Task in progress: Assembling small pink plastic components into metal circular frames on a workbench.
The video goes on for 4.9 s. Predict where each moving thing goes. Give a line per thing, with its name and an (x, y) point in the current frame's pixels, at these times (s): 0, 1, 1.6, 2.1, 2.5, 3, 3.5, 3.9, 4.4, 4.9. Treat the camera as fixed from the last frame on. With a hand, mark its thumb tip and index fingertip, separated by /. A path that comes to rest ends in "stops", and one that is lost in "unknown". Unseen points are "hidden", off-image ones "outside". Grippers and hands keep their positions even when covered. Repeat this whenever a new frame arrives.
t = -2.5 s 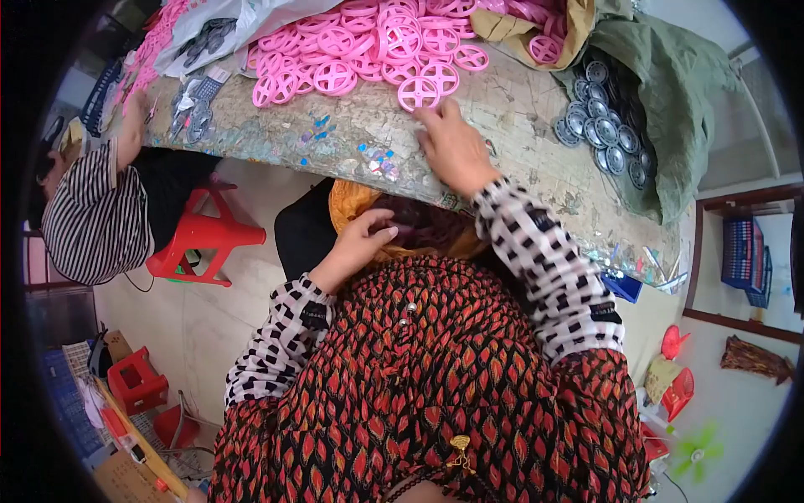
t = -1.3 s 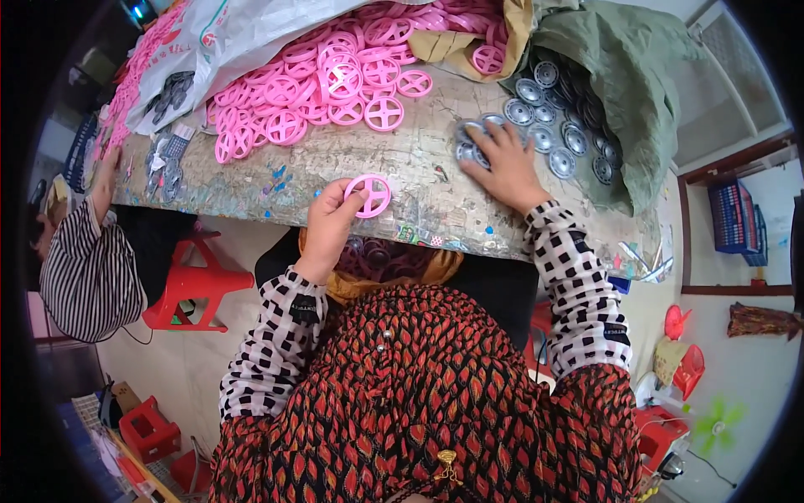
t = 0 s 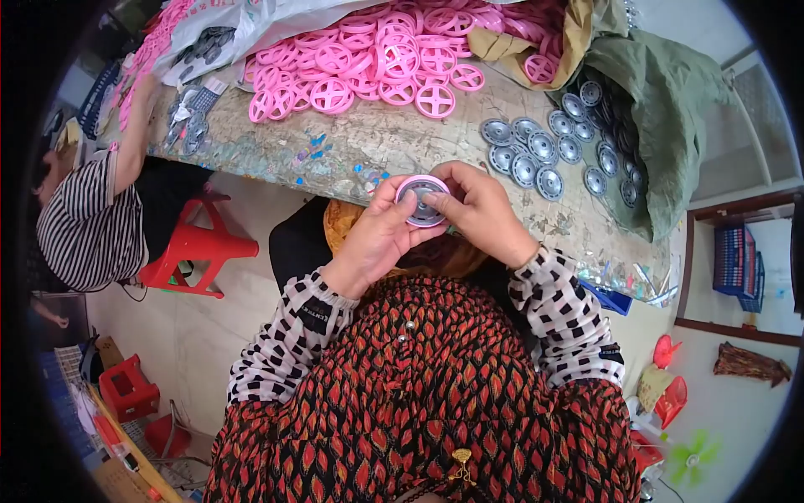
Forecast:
pink plastic wheel: (435, 101) (432, 93) (393, 208) (397, 185) (407, 192) (399, 224) hidden hidden hidden hidden
silver hubcap disc: (498, 131) (498, 131) (498, 131) (471, 123) (407, 196) (400, 226) hidden hidden hidden hidden
left hand: (407, 189)/(420, 180) (390, 253)/(391, 239) (377, 205)/(386, 195) (373, 184)/(385, 176) (389, 186)/(399, 176) (391, 213)/(395, 204) (376, 242)/(375, 226) (355, 212)/(360, 200) (367, 160)/(365, 146) (400, 164)/(405, 153)
right hand: (426, 199)/(431, 180) (423, 116)/(425, 110) (457, 188)/(450, 169) (473, 139)/(472, 128) (421, 190)/(430, 168) (410, 226)/(408, 209) (397, 148)/(403, 110) (385, 99)/(394, 60) (419, 170)/(418, 121) (505, 163)/(509, 137)

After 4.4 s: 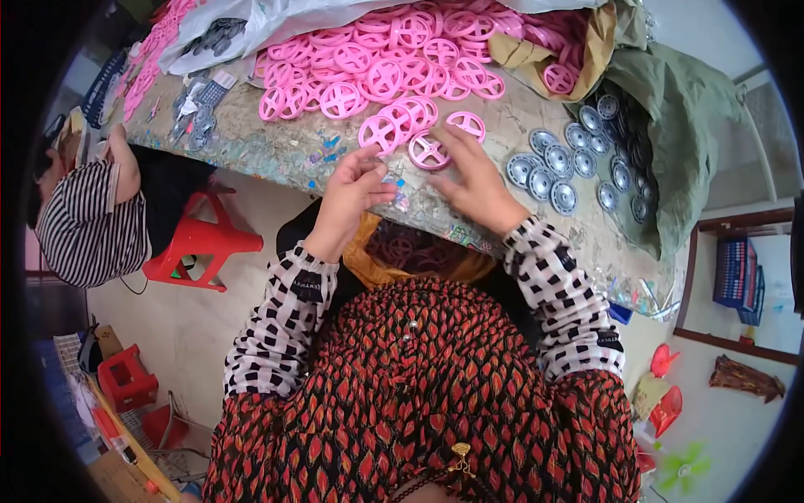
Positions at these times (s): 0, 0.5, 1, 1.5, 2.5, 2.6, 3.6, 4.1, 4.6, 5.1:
pink plastic wheel: (428, 150) (429, 150) (422, 187) (414, 191) (418, 202) (415, 202) hidden hidden hidden hidden
silver hubcap disc: (523, 170) (521, 172) (505, 154) (413, 198) (418, 212) (414, 212) hidden hidden hidden hidden
pink plastic wheel: (378, 135) (378, 135) (378, 135) (378, 135) (378, 135) (378, 135) (376, 134) (371, 152) (416, 187) (428, 235)
silver hubcap disc: hidden hidden (527, 178) (527, 178) (527, 178) (527, 178) (523, 172) (519, 163) (416, 192) (426, 241)
left hand: (382, 166)/(379, 150) (415, 171)/(421, 161) (417, 205)/(404, 176) (420, 214)/(399, 173) (401, 214)/(413, 196) (398, 212)/(411, 195) (375, 158)/(363, 135) (389, 152)/(378, 135) (408, 176)/(420, 162) (418, 213)/(423, 194)
right hand: (435, 179)/(437, 130) (521, 175)/(526, 149) (505, 144)/(509, 136) (422, 187)/(430, 174) (434, 210)/(434, 201) (432, 214)/(432, 203) (509, 195)/(510, 181) (528, 162)/(534, 154) (434, 182)/(446, 164) (439, 232)/(437, 213)

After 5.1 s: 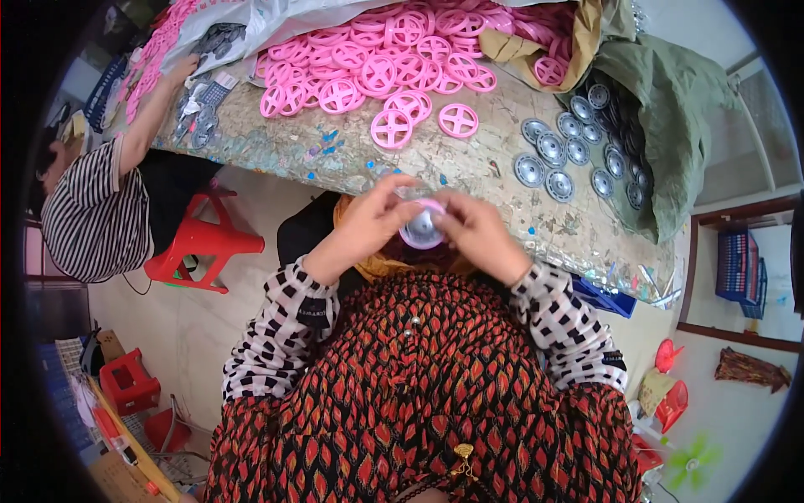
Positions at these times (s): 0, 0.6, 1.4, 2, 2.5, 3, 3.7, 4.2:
pink plastic wheel: (391, 128) (389, 121) (417, 175) (410, 197) hidden hidden hidden hidden
silver hubcap disc: (529, 170) (523, 166) (417, 179) (412, 200) hidden hidden hidden hidden
pink plastic wheel: (402, 109) (402, 109) (402, 109) (402, 109) (397, 106) (427, 199) (427, 178) (417, 200)
silver hubcap disc: (551, 148) (551, 148) (551, 148) (551, 148) (551, 148) (551, 148) (430, 183) (417, 202)
left hand: (412, 197)/(417, 180) (397, 141)/(393, 122) (404, 170)/(409, 162) (398, 186)/(397, 175) (359, 217)/(361, 201) (410, 208)/(414, 195) (415, 174)/(423, 165) (410, 192)/(419, 181)
right hand: (434, 216)/(432, 199) (524, 176)/(529, 155) (426, 175)/(447, 155) (426, 203)/(427, 179) (417, 123)/(411, 113) (480, 181)/(483, 169) (441, 178)/(451, 154) (424, 197)/(425, 181)

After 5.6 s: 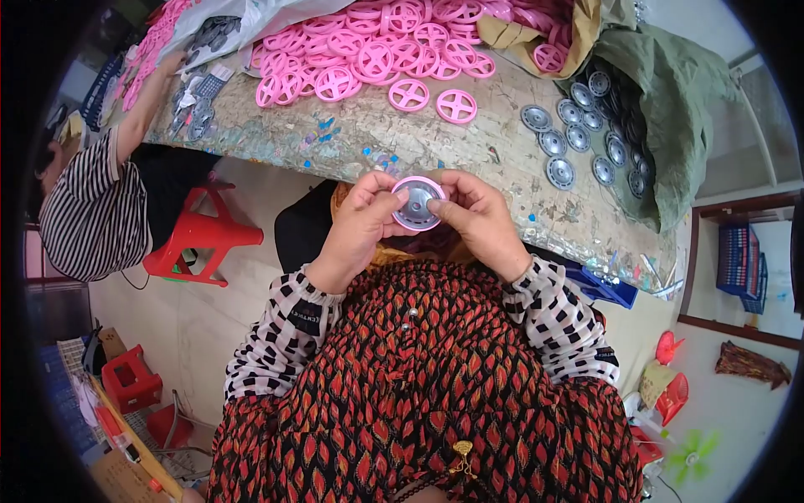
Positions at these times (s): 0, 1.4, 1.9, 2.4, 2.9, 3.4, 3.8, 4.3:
pink plastic wheel: (456, 107) (410, 176) (409, 168) (404, 188) (410, 231) hidden hidden hidden
silver hubcap disc: (536, 118) (536, 118) (451, 126) (402, 192) hidden hidden hidden hidden
pink plastic wheel: (408, 96) (408, 96) (408, 96) (408, 96) (404, 93) (398, 211) (417, 170) (404, 184)
silver hubcap disc: (560, 172) (560, 172) (560, 172) (560, 172) (560, 172) (560, 172) (573, 161) (408, 192)
left hand: (400, 190)/(401, 182) (388, 177)/(395, 168) (387, 174)/(394, 163) (392, 178)/(394, 172) (367, 212)/(370, 199) (394, 220)/(396, 200) (398, 168)/(409, 165) (396, 180)/(408, 167)
right hand: (431, 205)/(425, 181) (464, 171)/(457, 149) (471, 130)/(470, 120) (411, 187)/(410, 167) (413, 125)/(415, 110) (454, 192)/(454, 180) (567, 166)/(571, 158) (420, 188)/(425, 158)

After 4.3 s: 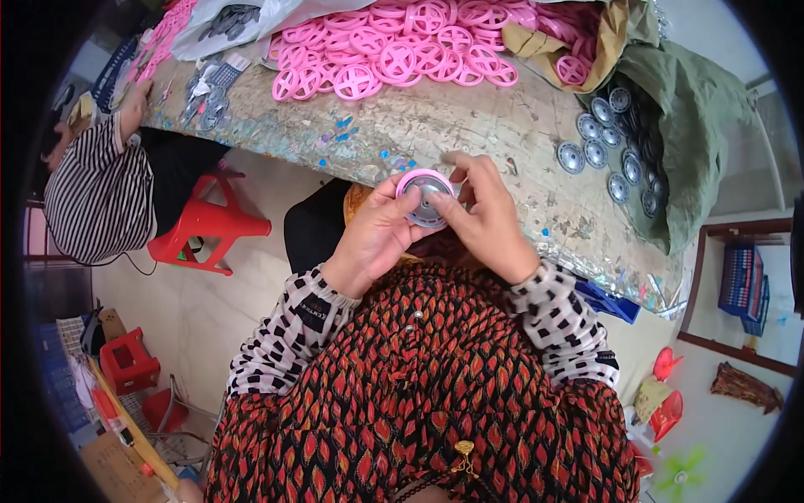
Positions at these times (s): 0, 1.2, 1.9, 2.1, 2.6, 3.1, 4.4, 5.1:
pink plastic wheel: (425, 196) (386, 233) hidden hidden hidden hidden hidden hidden
silver hubcap disc: (426, 201) (388, 236) hidden hidden hidden hidden hidden hidden
pink plastic wheel: hidden hidden hidden hidden hidden hidden (433, 158) (437, 183)
silver hubcap disc: (570, 157) (570, 157) (570, 157) (570, 157) (570, 157) (570, 157) (570, 157) (535, 158)
left hand: (413, 187)/(426, 174) (396, 240)/(393, 211) (325, 166)/(327, 148) (308, 116)/(300, 97) (339, 67)/(311, 44) (371, 91)/(355, 60) (405, 166)/(408, 154) (426, 191)/(425, 172)
right hand: (437, 197)/(444, 167) (405, 233)/(406, 218) (428, 255)/(423, 228) (429, 177)/(421, 153) (354, 64)/(375, 19) (387, 83)/(401, 61) (451, 193)/(436, 171) (544, 155)/(545, 145)

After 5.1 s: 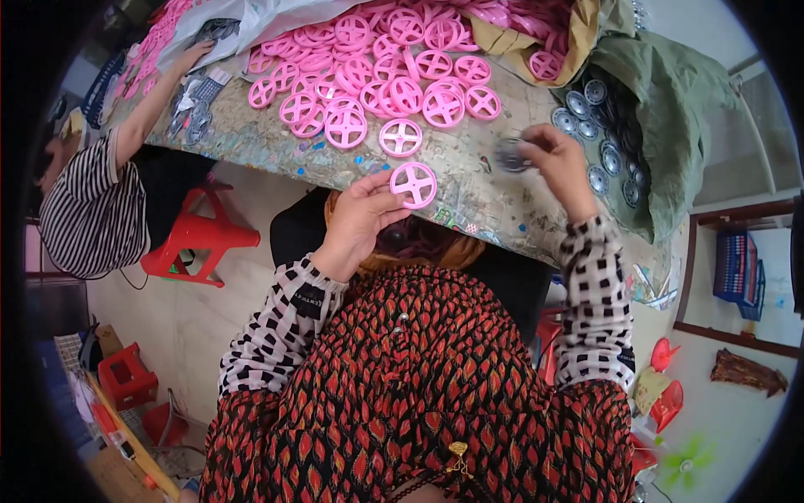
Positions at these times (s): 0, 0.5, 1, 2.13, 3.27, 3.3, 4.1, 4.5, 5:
pink plastic wheel: (413, 185) (413, 204) (394, 192) hidden hidden hidden hidden hidden hidden
silver hubcap disc: (511, 155) (412, 207) (394, 194) hidden hidden hidden hidden hidden hidden
pink plastic wheel: (401, 137) (401, 137) (401, 137) (402, 215) (409, 192) (426, 185) (413, 173) (415, 166) (414, 160)
left hand: (402, 194)/(402, 174) (404, 197)/(408, 187) (381, 186)/(384, 176) (401, 215)/(402, 209) (397, 170)/(403, 173) (396, 173)/(402, 176) (406, 154)/(413, 160) (399, 152)/(408, 154) (394, 156)/(402, 153)
right hand: (520, 151)/(522, 141) (428, 198)/(428, 175) (414, 197)/(412, 177) (541, 145)/(553, 126) (657, 130)/(651, 124) (652, 126)/(646, 120) (577, 121)/(595, 110) (553, 177)/(573, 160) (554, 187)/(568, 179)

